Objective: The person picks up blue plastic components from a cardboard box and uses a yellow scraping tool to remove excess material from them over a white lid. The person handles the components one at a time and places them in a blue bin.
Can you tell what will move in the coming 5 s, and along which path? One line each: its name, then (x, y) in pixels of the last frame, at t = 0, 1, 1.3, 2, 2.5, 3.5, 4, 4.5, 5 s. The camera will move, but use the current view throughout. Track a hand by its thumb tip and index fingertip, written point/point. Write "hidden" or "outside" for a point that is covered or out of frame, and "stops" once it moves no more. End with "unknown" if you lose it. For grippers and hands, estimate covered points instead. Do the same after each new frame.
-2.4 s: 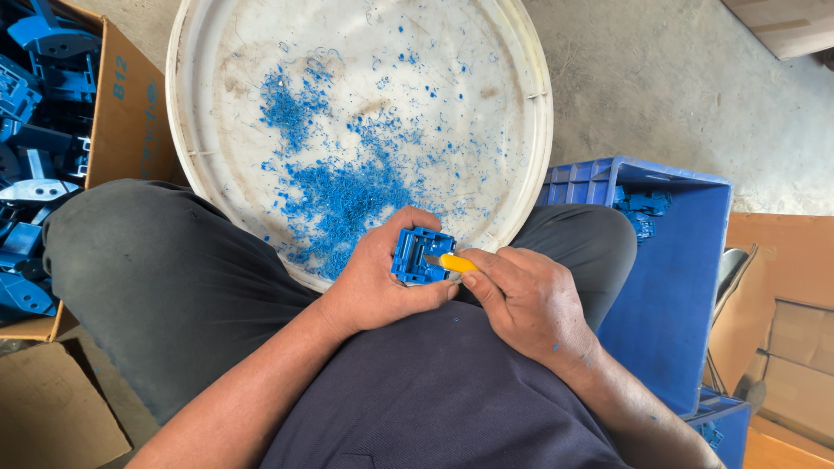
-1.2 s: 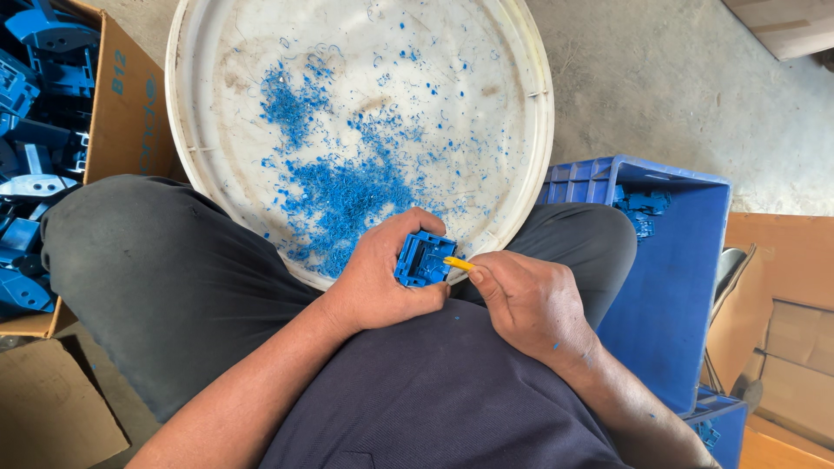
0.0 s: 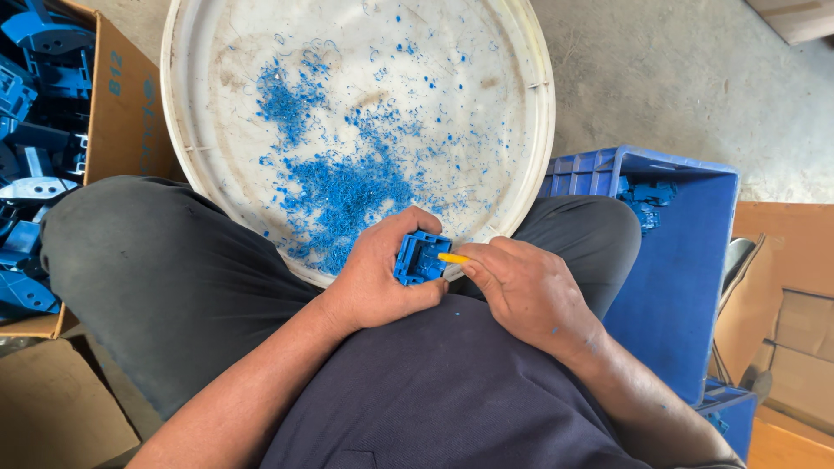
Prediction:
blue plastic component: (422, 258) (424, 247) (423, 249) (414, 230) (417, 244) (421, 254) (422, 262) (420, 260) (425, 267)
yellow utility knife: (453, 258) (449, 245) (445, 249) (461, 234) (460, 247) (455, 255) (451, 270) (464, 268) (458, 272)
left hand: (442, 285)/(437, 237) (462, 276)/(430, 222) (463, 277)/(431, 225) (452, 262)/(424, 217) (460, 286)/(430, 222) (450, 288)/(436, 233) (443, 303)/(440, 251) (440, 301)/(439, 246) (442, 307)/(442, 257)
right hand: (463, 266)/(456, 247) (464, 247)/(462, 253) (458, 251)/(460, 258) (458, 248)/(453, 234) (468, 256)/(459, 237) (463, 265)/(461, 246) (468, 274)/(459, 270) (471, 281)/(467, 251) (463, 287)/(461, 260)

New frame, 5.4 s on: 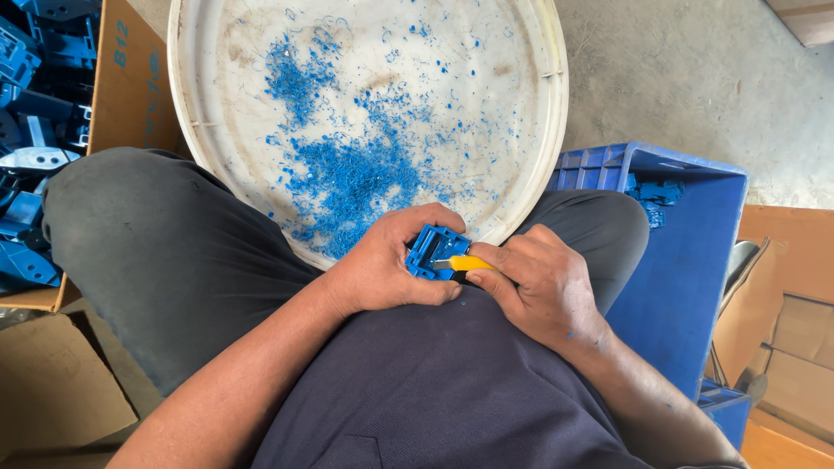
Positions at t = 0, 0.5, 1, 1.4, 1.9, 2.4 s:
blue plastic component: (437, 254) (433, 241) (435, 249) (433, 249) (428, 242) (437, 232)
yellow utility knife: (468, 263) (469, 247) (466, 259) (463, 263) (481, 250) (494, 240)
left hand: (454, 294)/(461, 242) (458, 283)/(455, 221) (453, 290)/(459, 233) (451, 293)/(456, 235) (451, 295)/(450, 218) (467, 262)/(444, 201)
right hand: (468, 276)/(471, 249) (472, 259)/(474, 233) (474, 264)/(471, 252) (472, 271)/(471, 256) (492, 256)/(482, 242) (504, 251)/(486, 229)

